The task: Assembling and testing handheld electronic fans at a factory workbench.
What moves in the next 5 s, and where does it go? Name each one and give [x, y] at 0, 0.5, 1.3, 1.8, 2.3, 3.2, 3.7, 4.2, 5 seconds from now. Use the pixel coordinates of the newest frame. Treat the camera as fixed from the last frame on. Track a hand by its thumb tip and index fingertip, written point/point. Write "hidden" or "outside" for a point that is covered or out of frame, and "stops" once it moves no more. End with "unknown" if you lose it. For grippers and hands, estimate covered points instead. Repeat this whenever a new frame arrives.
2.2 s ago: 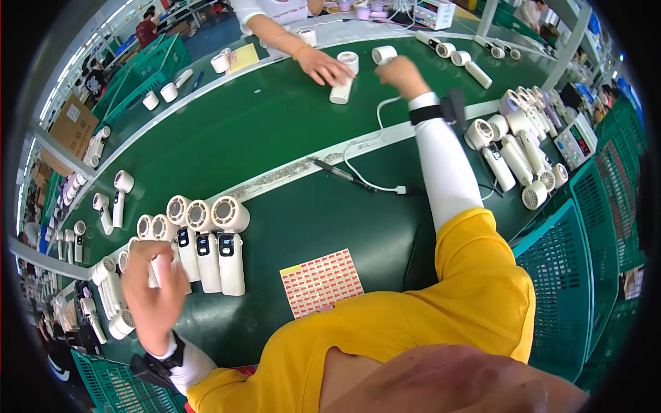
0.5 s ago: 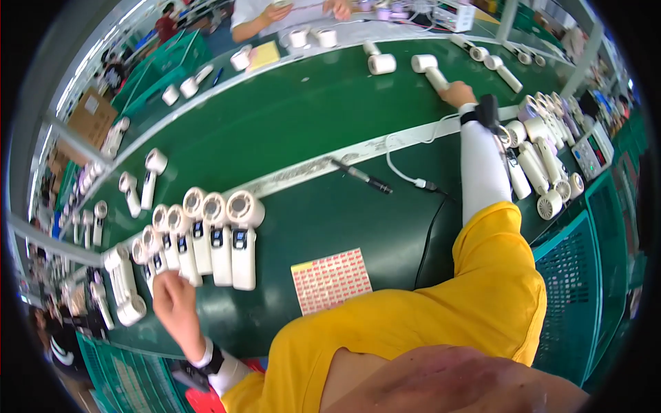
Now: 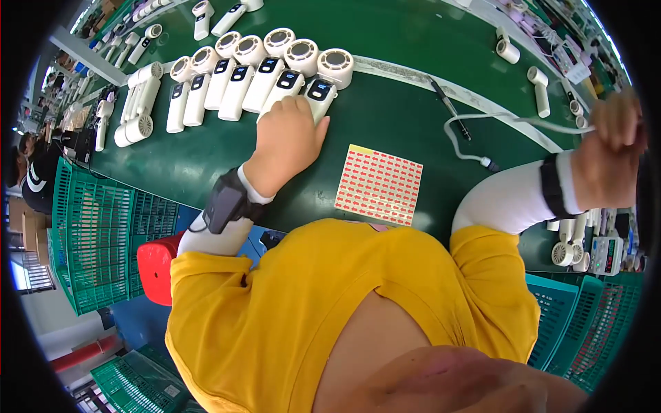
white charging cable: [496, 117] [468, 107] [468, 169] [474, 104] [473, 136] [440, 126] [452, 120] [515, 113] [525, 157]
white handheld fan: [322, 91] [440, 43] [499, 89] hidden hidden [394, 27] outside [65, 109] [450, 26]
left hand: [321, 121]/[301, 115] [432, 113]/[411, 82] [469, 152]/[475, 75] [107, 365]/[53, 238] [100, 267]/[70, 84] [390, 76]/outside [375, 33]/outside [116, 240]/[62, 71] [413, 49]/[403, 43]

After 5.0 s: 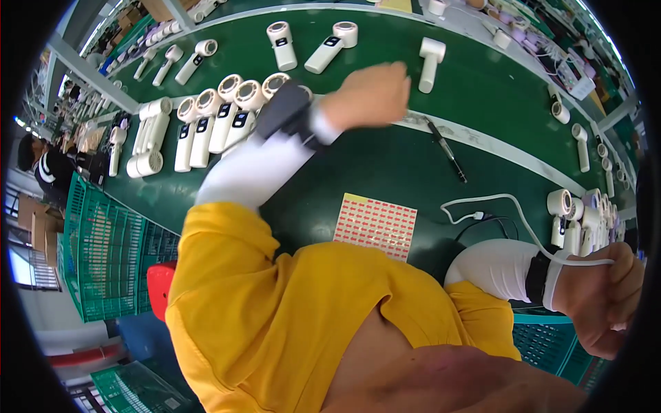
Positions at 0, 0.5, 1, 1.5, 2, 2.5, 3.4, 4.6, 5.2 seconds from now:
white charging cable: [513, 201] [472, 191] [453, 210] [461, 219] [504, 157] [435, 186] [407, 178] [535, 209] [514, 193]
white handheld fan: [291, 129] [295, 130] [456, 124] [452, 158] [190, 313] [384, 74] [384, 80] [460, 72] [465, 88]
white handheld fan: [273, 93] [273, 93] [273, 93] [273, 93] [273, 93] [273, 93] [273, 93] [273, 93] [268, 111]
left hand: [405, 88]/[396, 82] [303, 153]/[287, 151] [425, 167]/[406, 99] [425, 168]/[441, 113] [208, 383]/[126, 349] [327, 67]/[377, 56] [386, 139]/[388, 28] [465, 96]/[455, 80] [282, 127]/[266, 124]

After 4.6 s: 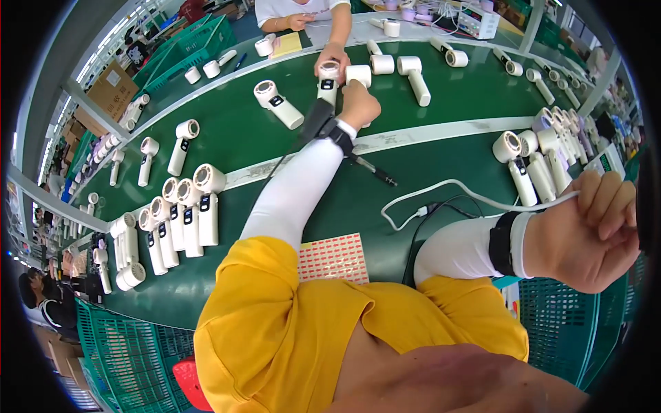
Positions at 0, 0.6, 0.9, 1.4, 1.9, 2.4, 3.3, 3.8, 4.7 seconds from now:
white charging cable: [454, 183] [421, 181] [359, 194] [294, 265] [320, 260] [300, 233] [279, 241] [273, 238] [403, 179]
white handheld fan: [357, 85] [430, 86] stops
white handheld fan: [208, 203] [205, 199] [213, 200] [265, 218] [281, 236] [201, 223] [212, 200] [199, 187] [108, 248]
left hand: [376, 102]/[362, 92] [223, 207]/[210, 209] [224, 217]/[213, 219] [308, 248]/[278, 216] [314, 269]/[308, 223] [179, 218]/[235, 206] [205, 198]/[246, 173] [245, 210]/[201, 162] [170, 218]/[147, 186]

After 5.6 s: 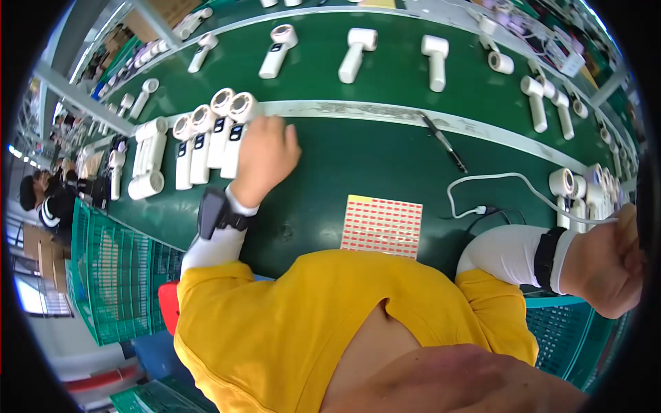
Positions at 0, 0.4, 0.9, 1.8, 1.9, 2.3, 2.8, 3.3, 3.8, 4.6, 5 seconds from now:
white charging cable: [479, 164] [455, 161] [422, 193] [457, 188] [476, 160] [444, 197] [397, 197] [411, 210] [398, 189] [374, 168] [387, 163]
white handheld fan: [237, 134] [246, 140] [413, 131] [134, 175] [148, 342] [140, 119] [153, 245] [255, 194] [298, 155] [262, 104] [144, 134]
left hand: [291, 128]/[280, 128] [256, 150]/[246, 154] [405, 167]/[380, 120] [109, 210]/[177, 87] [175, 384]/[97, 322] [135, 196]/[160, 80] [324, 138]/[381, 66] [344, 144]/[386, 89] [359, 159]/[372, 61] [350, 133]/[323, 73] [308, 114]/[306, 42]

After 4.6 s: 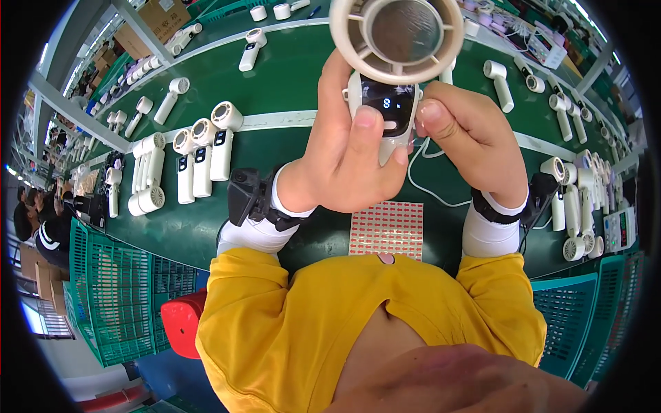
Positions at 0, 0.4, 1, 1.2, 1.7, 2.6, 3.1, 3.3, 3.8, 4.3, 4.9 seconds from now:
white charging cable: [411, 170] [423, 165] [524, 161] [530, 160] [427, 162] [436, 153] [499, 199] [466, 212] stops
white handheld fan: [387, 95] [373, 80] [483, 30] [393, 39] [418, 55] stops
white handheld fan: [447, 72] [447, 72] [447, 72] [447, 72] [478, 78] [452, 27] [313, 37] [378, 62] [433, 129] [431, 125] [429, 121]
left hand: [383, 137]/[378, 77] [354, 116]/[339, 47] [365, 48]/[355, 25] [381, 64]/[370, 50] [339, 66]/[331, 60] [398, 61]/[395, 46] [355, 75]/[351, 49] [399, 108]/[399, 78] [430, 169]/[442, 121] [435, 173]/[442, 123] [431, 172]/[442, 116]
right hand: [423, 105]/[423, 133] [436, 122]/[440, 141] unknown

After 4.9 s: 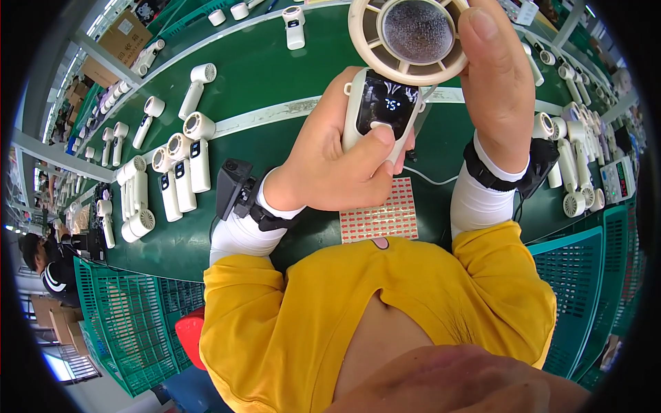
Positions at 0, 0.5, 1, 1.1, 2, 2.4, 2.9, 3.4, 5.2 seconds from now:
white charging cable: [429, 180] [428, 177] [417, 190] [440, 174] [412, 147] [378, 160] [373, 157] [381, 160] [460, 120]
white handheld fan: [390, 95] [411, 88] [392, 101] [392, 82] [149, 109] [334, 75] [338, 63] [338, 63] [336, 42]
left hand: [393, 146]/[394, 86] [404, 143]/[382, 99] [400, 153]/[395, 93] [405, 159]/[407, 96] [136, 144]/[174, 79] [303, 99]/[342, 48] [321, 92]/[330, 33] [337, 112]/[323, 28] [206, 160]/[197, 168]
right hand: [470, 13]/outside [542, 48]/outside [465, 37]/outside [481, 51]/outside [419, 50]/[396, 38] [385, 101]/[404, 118] [368, 81]/[384, 102] [371, 82]/[383, 107] unknown

